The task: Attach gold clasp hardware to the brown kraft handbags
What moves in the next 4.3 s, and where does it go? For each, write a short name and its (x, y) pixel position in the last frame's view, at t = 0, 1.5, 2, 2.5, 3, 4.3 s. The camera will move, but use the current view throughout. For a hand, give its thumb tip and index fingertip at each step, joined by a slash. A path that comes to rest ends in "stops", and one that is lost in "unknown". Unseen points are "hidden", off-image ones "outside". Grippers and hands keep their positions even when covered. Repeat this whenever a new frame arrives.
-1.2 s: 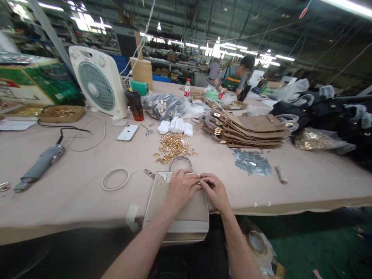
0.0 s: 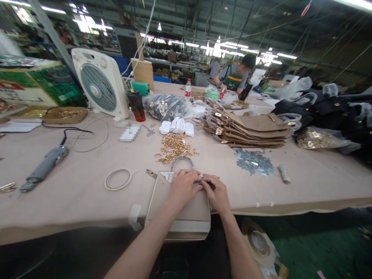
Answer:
left hand: (205, 187)/(202, 182) (201, 188)/(201, 178) (198, 182)/(200, 176) (189, 186)/(187, 176) (191, 185)/(185, 175) (186, 188)/(182, 176)
right hand: (204, 182)/(201, 182) (201, 183)/(199, 179) (203, 184)/(200, 178) (202, 184)/(199, 180) (226, 178)/(225, 171) (212, 179)/(209, 176)

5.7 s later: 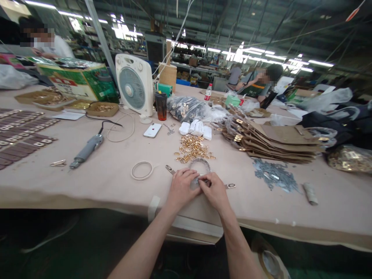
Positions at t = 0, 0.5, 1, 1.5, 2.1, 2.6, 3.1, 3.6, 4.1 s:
small gray metal backing plate: hidden hidden hidden (276, 179) (285, 181) (251, 179) (183, 177) stops
left hand: (200, 186)/(201, 175) (207, 185)/(203, 173) (207, 186)/(203, 172) (205, 185)/(203, 173) (189, 188)/(186, 174) (187, 187)/(183, 175) (185, 187)/(183, 176) (182, 183)/(184, 176) (183, 181)/(186, 177)
right hand: (201, 180)/(199, 181) (256, 180)/(254, 175) (278, 176)/(275, 175) (273, 176)/(272, 177) (282, 181)/(281, 176) (247, 180)/(250, 176) (186, 175)/(185, 175) stops

